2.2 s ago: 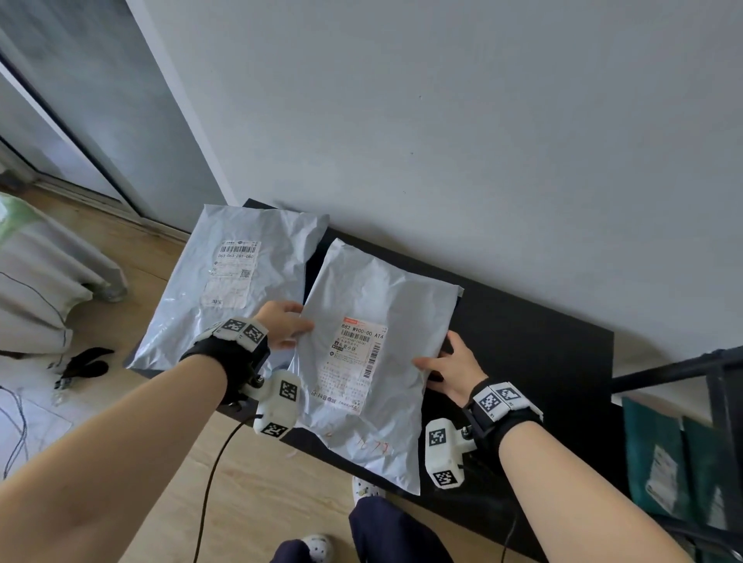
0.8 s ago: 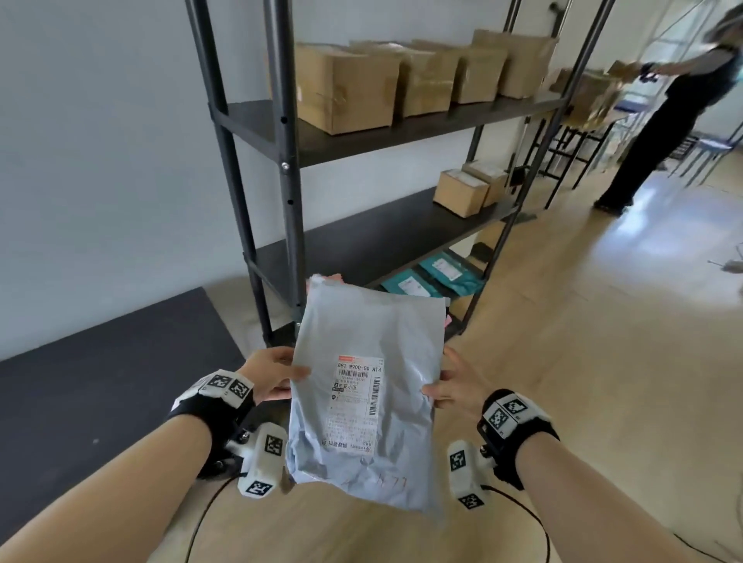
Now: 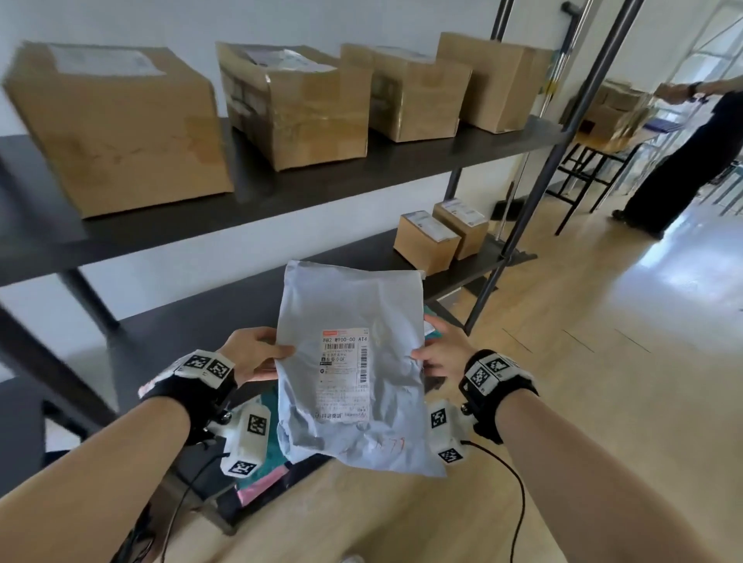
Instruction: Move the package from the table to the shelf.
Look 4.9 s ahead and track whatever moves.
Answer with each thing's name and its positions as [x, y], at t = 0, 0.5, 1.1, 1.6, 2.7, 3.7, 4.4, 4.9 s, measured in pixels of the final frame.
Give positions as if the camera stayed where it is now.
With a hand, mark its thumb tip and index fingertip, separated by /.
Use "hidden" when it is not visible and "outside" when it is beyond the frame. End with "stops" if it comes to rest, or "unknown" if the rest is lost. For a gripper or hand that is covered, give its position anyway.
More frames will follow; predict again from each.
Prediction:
gray mailer bag with red-marked label: [352, 366] [361, 313] [361, 289] [367, 285] [368, 273] stops
left hand: [294, 354]/[292, 340] [321, 304]/[316, 301] [336, 287]/[326, 280] [340, 290]/[331, 286] outside unknown
right hand: [408, 360]/[412, 317] [409, 286]/[404, 262] [399, 265]/[388, 245] [396, 256]/[388, 251] outside/[38, 554] outside outside outside

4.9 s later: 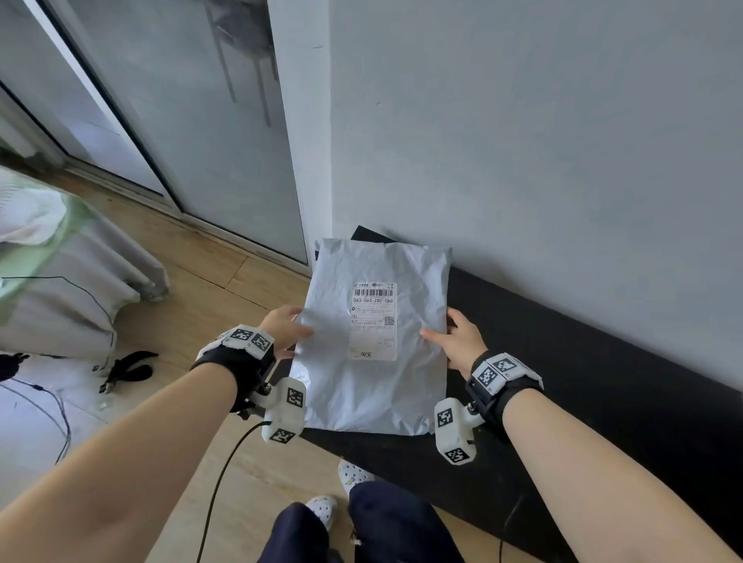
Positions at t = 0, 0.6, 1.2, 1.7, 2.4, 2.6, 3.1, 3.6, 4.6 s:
gray mailer bag with white label: [371, 334] [401, 362] outside outside outside outside outside outside outside
left hand: [310, 332]/[304, 313] [325, 352]/[344, 329] [564, 555]/[607, 539] outside outside outside outside outside outside
right hand: [418, 331]/[435, 310] [464, 398]/[482, 361] outside outside outside outside outside outside outside

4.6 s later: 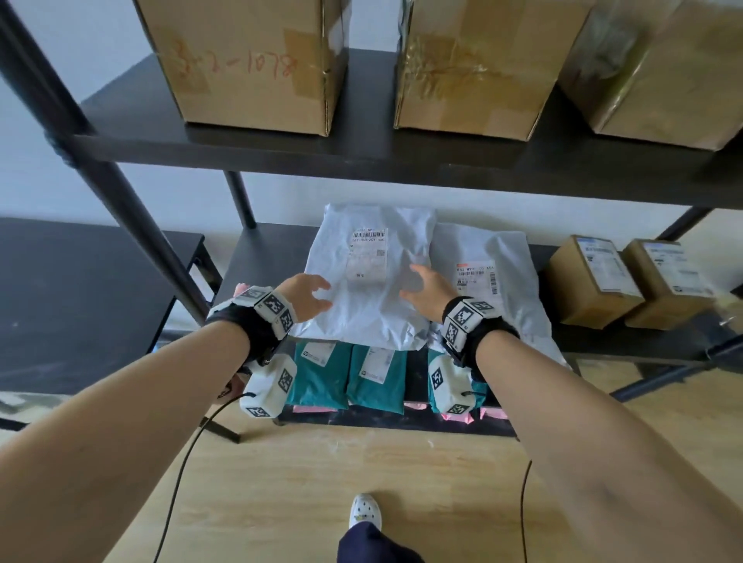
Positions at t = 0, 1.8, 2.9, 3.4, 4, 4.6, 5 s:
teal mailer with tilted label: [320, 369] [320, 369] [320, 351] [317, 384] [281, 511] outside outside
left hand: [329, 301]/[328, 285] [288, 375]/[285, 368] [304, 346]/[299, 337] [297, 387]/[295, 379] [244, 504]/[240, 489] outside outside
right hand: [403, 293]/[413, 264] [338, 376]/[345, 360] [343, 349]/[349, 345] [340, 376]/[347, 370] [323, 501]/[329, 466] outside/[68, 521] outside

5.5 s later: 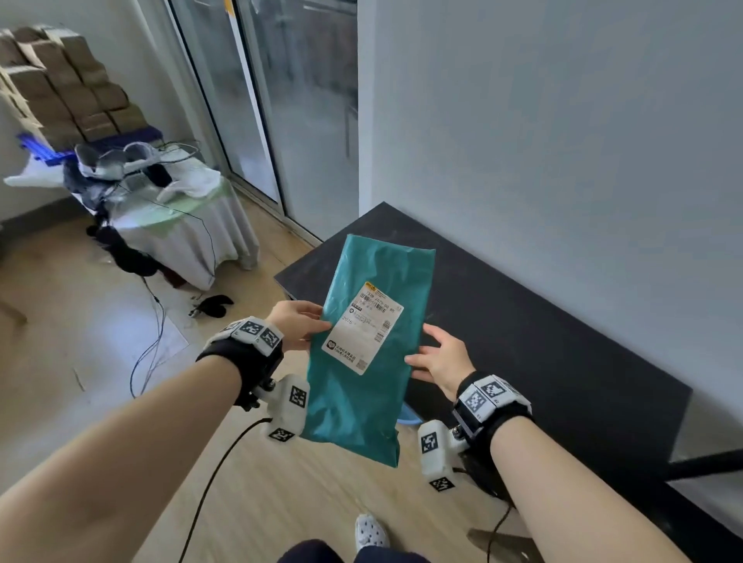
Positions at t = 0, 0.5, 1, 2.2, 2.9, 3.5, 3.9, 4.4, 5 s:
teal mailer with tilted label: [369, 342] [349, 269] [353, 254] stops
left hand: [332, 325]/[329, 314] [325, 250]/[327, 247] [332, 237]/[335, 235] [504, 552]/[520, 551] outside outside outside outside outside
right hand: [405, 360]/[417, 325] [372, 293]/[388, 275] [368, 276]/[387, 264] outside outside outside outside outside outside

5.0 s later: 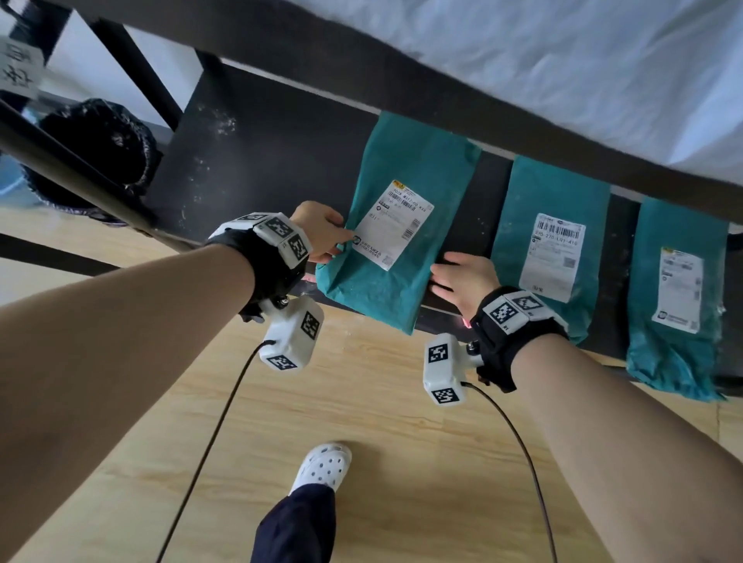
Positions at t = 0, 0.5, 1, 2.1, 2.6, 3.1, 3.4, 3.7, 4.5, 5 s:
teal mailer with yellow-marked label: [395, 223] [386, 245] [349, 369] hidden hidden hidden hidden hidden hidden hidden
left hand: [349, 233]/[349, 226] [342, 262]/[335, 258] [270, 413]/[279, 386] unknown
right hand: [430, 271]/[440, 259] [419, 296]/[420, 279] [410, 453]/[432, 399] unknown

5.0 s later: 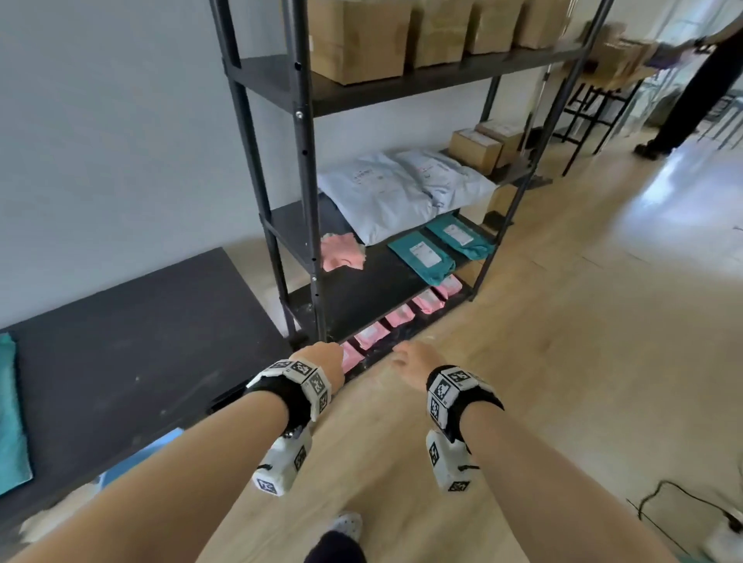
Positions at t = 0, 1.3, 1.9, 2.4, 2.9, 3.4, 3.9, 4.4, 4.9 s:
teal mailer with barcode label: [423, 257] [423, 257] [423, 257] [423, 257] [431, 269] [449, 266] [491, 264] [518, 280] [428, 324]
left hand: [333, 365]/[335, 363] [489, 252]/[483, 256] [439, 263]/[435, 265] [417, 266]/[413, 267] [413, 263]/[407, 266] [435, 266]/[428, 266] [478, 276]/[480, 271] [517, 299]/[519, 293] [414, 358]/[415, 343]
right hand: [395, 360]/[396, 350] [535, 239]/[528, 241] [478, 244]/[472, 243] [448, 251]/[443, 247] [437, 251]/[436, 252] [462, 258]/[457, 257] [507, 256]/[495, 252] [534, 268]/[511, 260] [452, 301]/[425, 289]

